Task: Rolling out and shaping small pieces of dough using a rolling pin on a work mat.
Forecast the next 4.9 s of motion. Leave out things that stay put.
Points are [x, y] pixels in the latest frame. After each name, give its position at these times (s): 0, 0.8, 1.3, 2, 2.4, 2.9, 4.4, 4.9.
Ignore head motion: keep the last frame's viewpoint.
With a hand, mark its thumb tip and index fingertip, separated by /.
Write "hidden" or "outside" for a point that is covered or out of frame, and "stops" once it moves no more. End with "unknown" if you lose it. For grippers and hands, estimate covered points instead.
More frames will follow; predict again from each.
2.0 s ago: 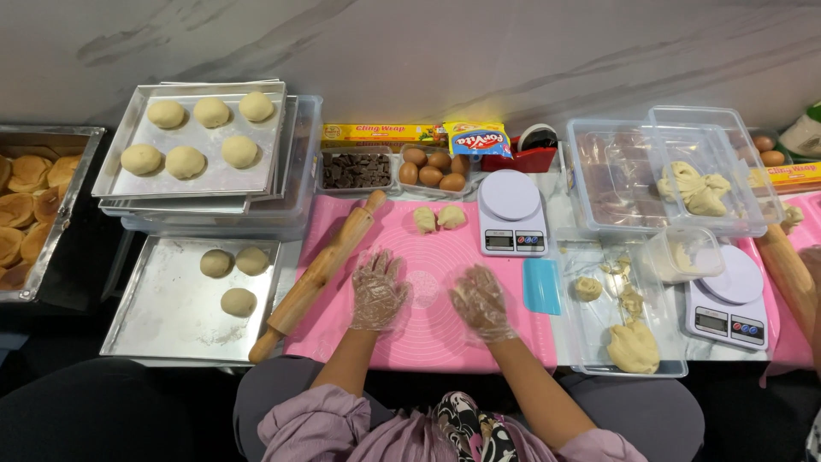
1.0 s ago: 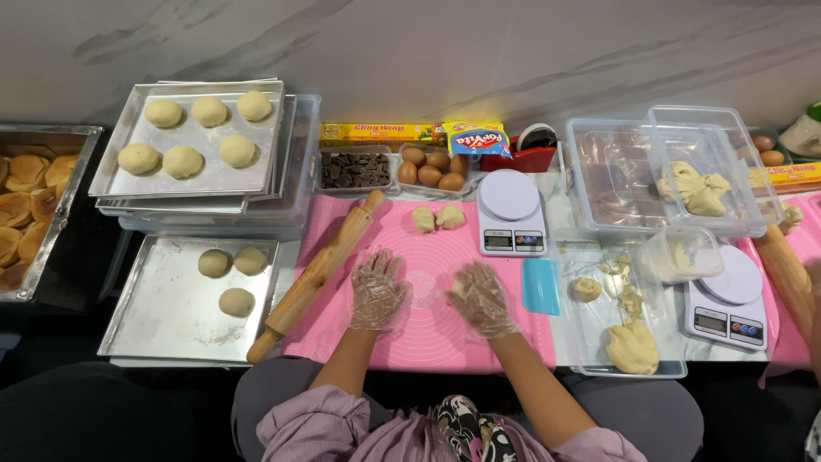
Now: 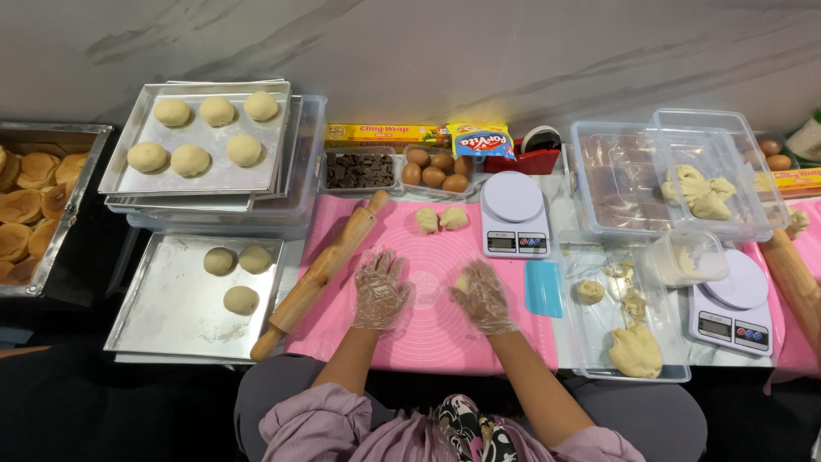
right hand: [447, 288]/[461, 267] [444, 327]/[465, 271] [445, 315]/[452, 273] [441, 316]/[456, 270] [438, 321]/[449, 278] [442, 313]/[463, 270] [437, 322]/[446, 280] [451, 313]/[462, 274]

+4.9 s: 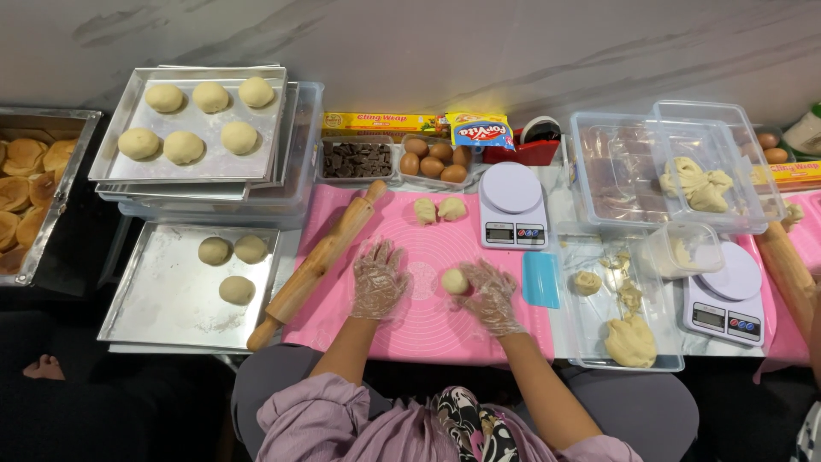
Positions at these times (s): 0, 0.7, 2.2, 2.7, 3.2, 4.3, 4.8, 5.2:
left hand: [406, 275]/[402, 249] [407, 274]/[403, 249] [408, 273]/[404, 248] [437, 306]/[443, 262] [429, 300]/[435, 250] [442, 281]/[433, 250] [434, 300]/[423, 252] [431, 306]/[429, 258]
right hand: [447, 304]/[458, 264] [467, 291]/[471, 255] [439, 301]/[473, 256] [448, 297]/[466, 262] [442, 309]/[489, 267] [442, 305]/[473, 266] [444, 285]/[454, 257] [444, 295]/[440, 270]

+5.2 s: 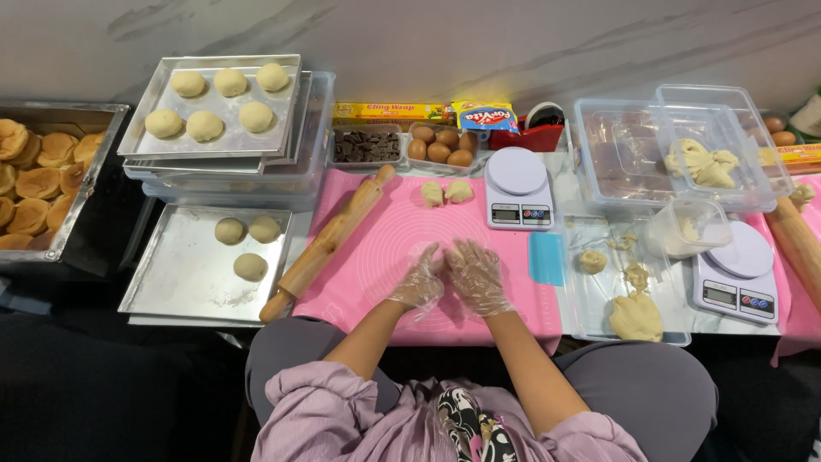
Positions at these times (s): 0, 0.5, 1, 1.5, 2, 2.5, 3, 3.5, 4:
round dough ball: [455, 259] [462, 258] [461, 264] [461, 266] [466, 275] [469, 266] [454, 272] [466, 278] [466, 271]
left hand: [437, 287]/[435, 240] [436, 280]/[419, 233] [417, 262]/[415, 236] stops
right hand: [449, 275]/[445, 251] [447, 278]/[483, 225] [440, 270]/[441, 257] [443, 263]/[449, 258] [447, 280]/[452, 271] [444, 269]/[459, 258] [432, 278]/[443, 269] [449, 284]/[454, 278] [444, 273]/[456, 262]

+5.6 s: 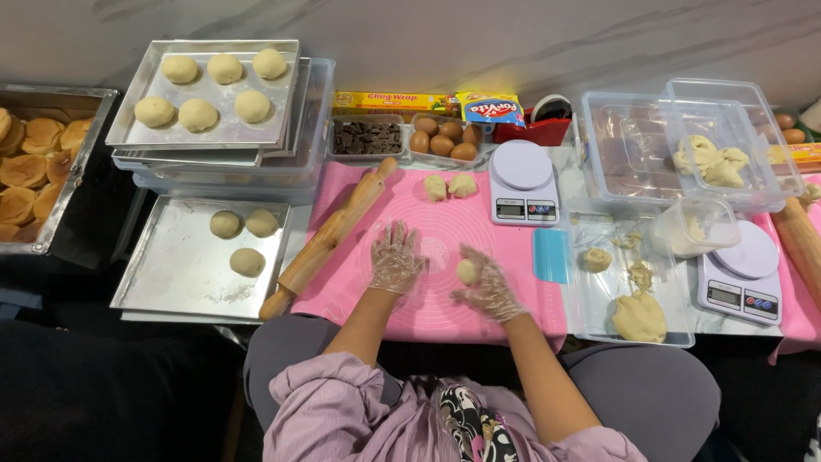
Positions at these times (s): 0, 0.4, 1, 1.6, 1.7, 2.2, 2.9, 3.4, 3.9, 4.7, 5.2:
round dough ball: [468, 271] [469, 269] [468, 269] [468, 270] [468, 270] [459, 271] [462, 258] [462, 253] [458, 263] [450, 253] [446, 252]
left hand: [425, 262]/[414, 232] [460, 250]/[471, 259] [441, 288]/[458, 252] [451, 293]/[456, 237] [446, 289]/[457, 234] [438, 243]/[440, 238] [428, 240]/[454, 251] [429, 240]/[453, 240] [414, 237]/[460, 249] [412, 233]/[453, 237] [400, 231]/[448, 240]
right hand: [444, 293]/[461, 243] [460, 291]/[467, 252] [456, 292]/[485, 253] [453, 296]/[484, 254] [451, 296]/[483, 253] [441, 277]/[450, 255] [454, 283]/[462, 247] [444, 277]/[474, 228] [443, 290]/[450, 248] [437, 287]/[460, 233] [432, 286]/[439, 246]

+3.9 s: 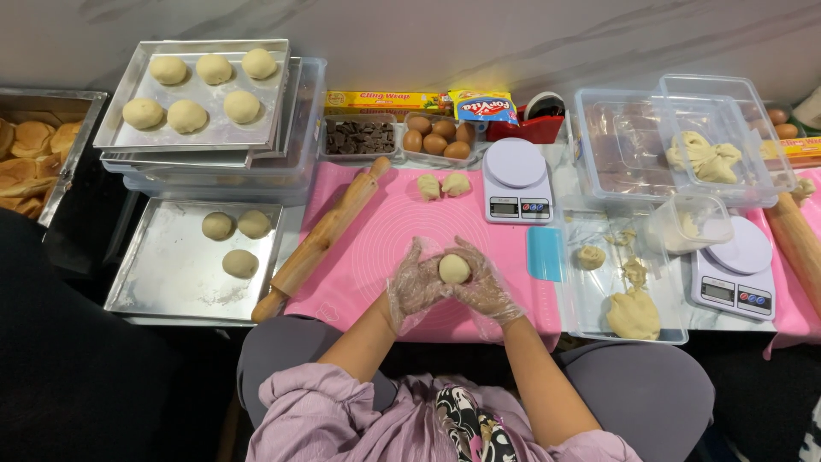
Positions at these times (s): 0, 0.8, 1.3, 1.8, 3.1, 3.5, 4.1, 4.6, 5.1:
round dough ball: [454, 268] [445, 258] [441, 257] [445, 270] [332, 200] [188, 260] [196, 260] [196, 265] [192, 267]
left hand: [410, 241]/[457, 252] [408, 238]/[449, 241] [396, 235]/[444, 243] [407, 240]/[450, 253] [324, 210]/[330, 215] [185, 245]/[185, 256] [187, 251]/[173, 256] [214, 255]/[199, 241] [327, 209]/[331, 211]
right hand: [439, 295]/[446, 253] [434, 291]/[456, 236] [428, 291]/[434, 251] [430, 294]/[449, 243] [460, 266]/[464, 257] [464, 265]/[467, 258] [463, 266]/[467, 260] [463, 265]/[467, 260] [453, 267]/[457, 242]

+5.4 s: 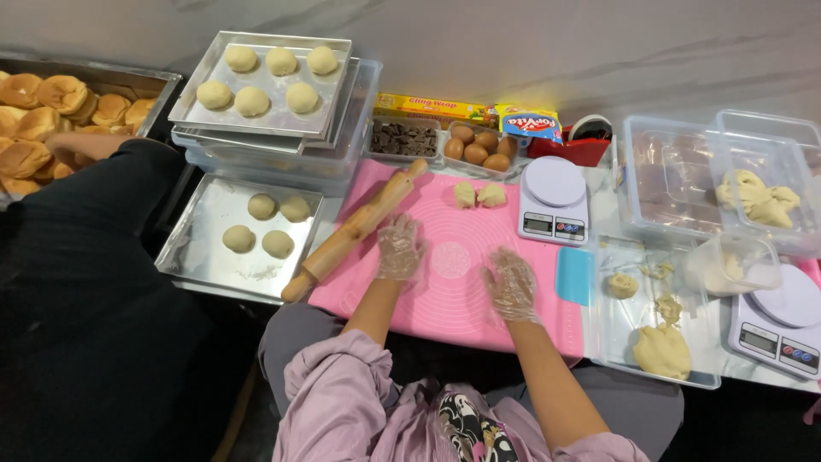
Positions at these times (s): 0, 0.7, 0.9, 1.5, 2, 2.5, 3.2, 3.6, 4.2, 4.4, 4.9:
small rough dough piece: [491, 195] [490, 197] [496, 194] [535, 193] [492, 280] [472, 270] [484, 269] [469, 281] [468, 279] [481, 291] [479, 275]
right hand: [482, 268]/[491, 251] [474, 204]/[493, 182] [485, 195]/[503, 181] [552, 178]/[537, 178] [471, 275]/[482, 277] [481, 269]/[481, 250] [471, 253]/[470, 267] [459, 271]/[474, 255] [446, 276]/[453, 248] [451, 301]/[453, 280] [466, 271]/[474, 263]

